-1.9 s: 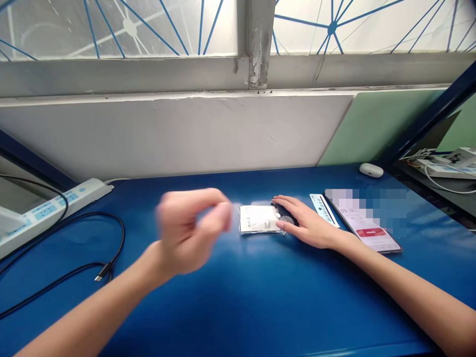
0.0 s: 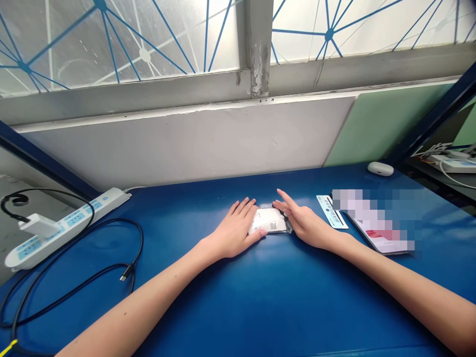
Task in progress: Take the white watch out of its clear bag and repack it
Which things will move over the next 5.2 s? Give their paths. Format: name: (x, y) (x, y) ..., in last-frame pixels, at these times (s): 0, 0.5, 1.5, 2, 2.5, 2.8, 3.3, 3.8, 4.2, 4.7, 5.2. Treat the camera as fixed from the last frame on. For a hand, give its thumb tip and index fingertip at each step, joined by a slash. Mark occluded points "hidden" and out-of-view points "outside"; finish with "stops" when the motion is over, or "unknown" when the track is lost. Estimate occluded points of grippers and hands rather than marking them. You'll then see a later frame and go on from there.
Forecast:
clear plastic bag with white label: (268, 220) (264, 222) (265, 221) (265, 221) (267, 221) (267, 221) (266, 221) (266, 221) (266, 219) (266, 221) (255, 217)
white wristwatch: hidden hidden hidden hidden hidden hidden (280, 217) (285, 217) (288, 208) (305, 182) (286, 203)
left hand: (267, 233)/(260, 209) (257, 232)/(255, 213) (266, 235)/(261, 209) (266, 235)/(261, 209) (267, 235)/(261, 209) (267, 233)/(260, 209) (267, 234)/(262, 208) (267, 234)/(261, 209) (264, 231)/(260, 211) (266, 234)/(260, 208) (253, 207)/(252, 191)
right hand: (287, 216)/(275, 192) (287, 220)/(274, 222) (280, 226)/(274, 217) (281, 224)/(275, 222) (286, 221)/(277, 217) (290, 221)/(281, 216) (283, 228)/(277, 218) (284, 227)/(279, 218) (292, 213)/(284, 208) (313, 188)/(303, 179) (296, 208)/(284, 196)

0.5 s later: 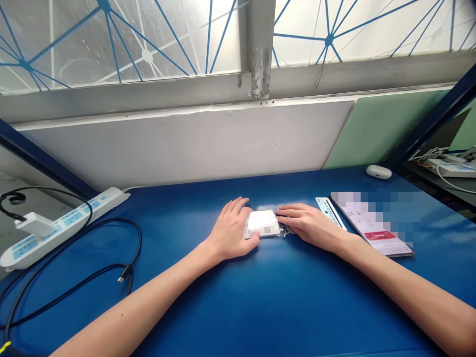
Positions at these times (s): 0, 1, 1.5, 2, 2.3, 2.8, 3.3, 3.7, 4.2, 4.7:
clear plastic bag with white label: (264, 223) (265, 222) (265, 222) (267, 222) (267, 222) (266, 222) (266, 222) (265, 220) (266, 223) (255, 218)
white wristwatch: hidden hidden hidden hidden hidden (280, 218) (284, 219) (288, 210) (305, 183) (286, 204)
left hand: (257, 233)/(254, 214) (266, 236)/(260, 211) (266, 236)/(260, 210) (267, 236)/(260, 210) (267, 235)/(260, 210) (266, 235)/(262, 209) (266, 236)/(261, 210) (264, 233)/(260, 212) (266, 236)/(260, 209) (253, 208)/(252, 192)
right hand: (287, 222)/(273, 224) (280, 227)/(273, 218) (280, 225)/(274, 224) (285, 223)/(277, 219) (289, 222)/(281, 218) (282, 229)/(277, 219) (284, 228)/(278, 219) (292, 214)/(284, 209) (313, 190)/(303, 180) (295, 209)/(284, 197)

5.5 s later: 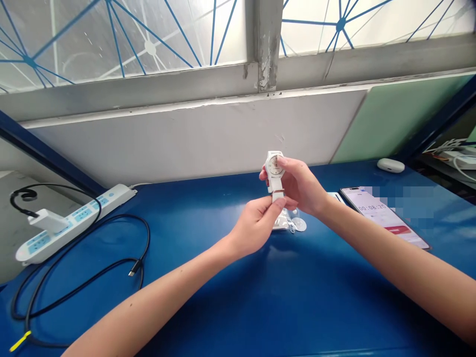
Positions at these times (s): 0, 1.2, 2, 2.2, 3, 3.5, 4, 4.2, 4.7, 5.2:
white wristwatch: (275, 167) (274, 178) (276, 177) (276, 176) (277, 179) (280, 172) (278, 173) (278, 174) (293, 161) (277, 175)
left hand: (287, 198)/(299, 207) (282, 204)/(298, 217) (282, 203)/(299, 218) (284, 201)/(299, 219) (294, 210)/(303, 226) (291, 207)/(300, 220) (291, 207)/(298, 216) (292, 209)/(296, 214) (319, 266)/(323, 238) (290, 205)/(287, 189)
right hand: (275, 158)/(268, 176) (270, 164)/(248, 181) (278, 157)/(251, 176) (277, 166)/(251, 173) (264, 183)/(251, 178) (270, 170)/(254, 167) (270, 174)/(253, 169) (271, 177)/(254, 170) (294, 147)/(275, 152) (269, 163)/(272, 172)

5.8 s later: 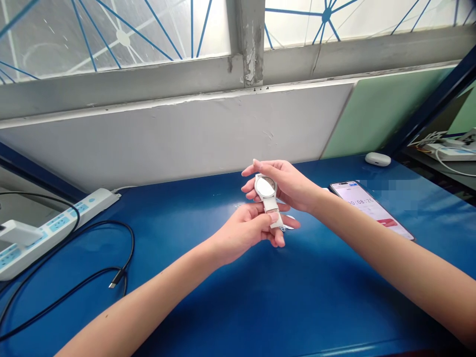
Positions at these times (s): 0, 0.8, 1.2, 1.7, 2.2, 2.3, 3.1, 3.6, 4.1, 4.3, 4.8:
clear plastic bag with white label: (251, 213) (251, 213) (251, 213) (251, 213) (251, 213) (251, 213) (251, 213) (274, 221) (269, 219) (271, 219) (271, 215)
white wristwatch: (266, 187) (272, 185) (277, 195) (266, 187) (270, 193) (269, 192) (262, 190) (274, 209) (286, 203) (290, 203) (282, 211)
left hand: (287, 215)/(291, 212) (284, 209)/(287, 217) (295, 219)/(298, 233) (288, 210)/(291, 219) (291, 212)/(297, 226) (289, 212)/(297, 226) (255, 200)/(263, 197) (272, 222)/(270, 201) (273, 229)/(268, 206) (272, 227)/(268, 207) (269, 224)/(267, 204)
right hand: (252, 162)/(245, 177) (260, 162)/(253, 166) (253, 168)/(242, 176) (258, 161)/(243, 173) (255, 160)/(238, 178) (255, 160)/(238, 178) (271, 195)/(258, 185) (288, 215)/(275, 206) (298, 209)/(289, 205) (303, 206)/(295, 203) (288, 215)/(279, 208)

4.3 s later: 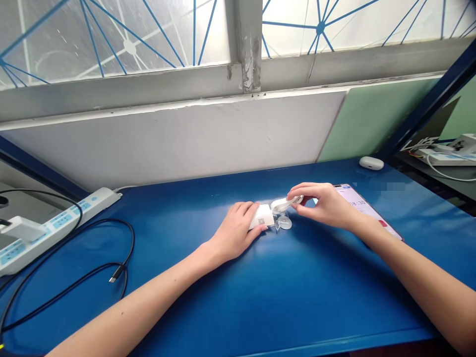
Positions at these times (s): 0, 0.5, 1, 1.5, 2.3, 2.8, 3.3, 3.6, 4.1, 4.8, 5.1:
white wristwatch: (284, 203) (277, 211) (275, 211) hidden hidden hidden hidden hidden hidden hidden hidden
right hand: (296, 206)/(288, 204) (281, 215)/(273, 208) (286, 210)/(278, 210) (282, 213)/(274, 194) (277, 221)/(269, 199) (279, 218)/(272, 209) (280, 224)/(268, 220) (278, 222)/(266, 220) (278, 228)/(265, 218) (271, 245)/(260, 215) (271, 238)/(262, 216)

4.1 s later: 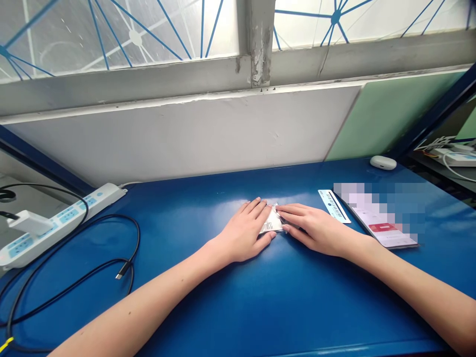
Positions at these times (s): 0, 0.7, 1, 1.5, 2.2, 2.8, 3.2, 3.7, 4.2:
clear plastic bag with white label: (272, 220) (272, 220) (272, 219) (277, 219) (281, 217) (284, 223) (280, 220) (275, 220) (268, 215)
white wristwatch: hidden hidden hidden hidden (285, 211) (285, 214) (279, 212) (275, 213) (267, 209)
left hand: (275, 235)/(274, 207) (275, 233)/(275, 207) (274, 234)/(274, 207) (277, 234)/(278, 208) (271, 235)/(280, 205) (275, 232)/(273, 194) (276, 229)/(269, 203) (271, 244)/(266, 204) (261, 235)/(256, 196)
right hand: (287, 228)/(273, 217) (279, 245)/(268, 214) (280, 237)/(270, 215) (296, 209)/(279, 199) (303, 207)/(295, 208) (294, 202)/(288, 209) (290, 221)/(279, 197) (290, 240)/(278, 199) (274, 232)/(269, 195)

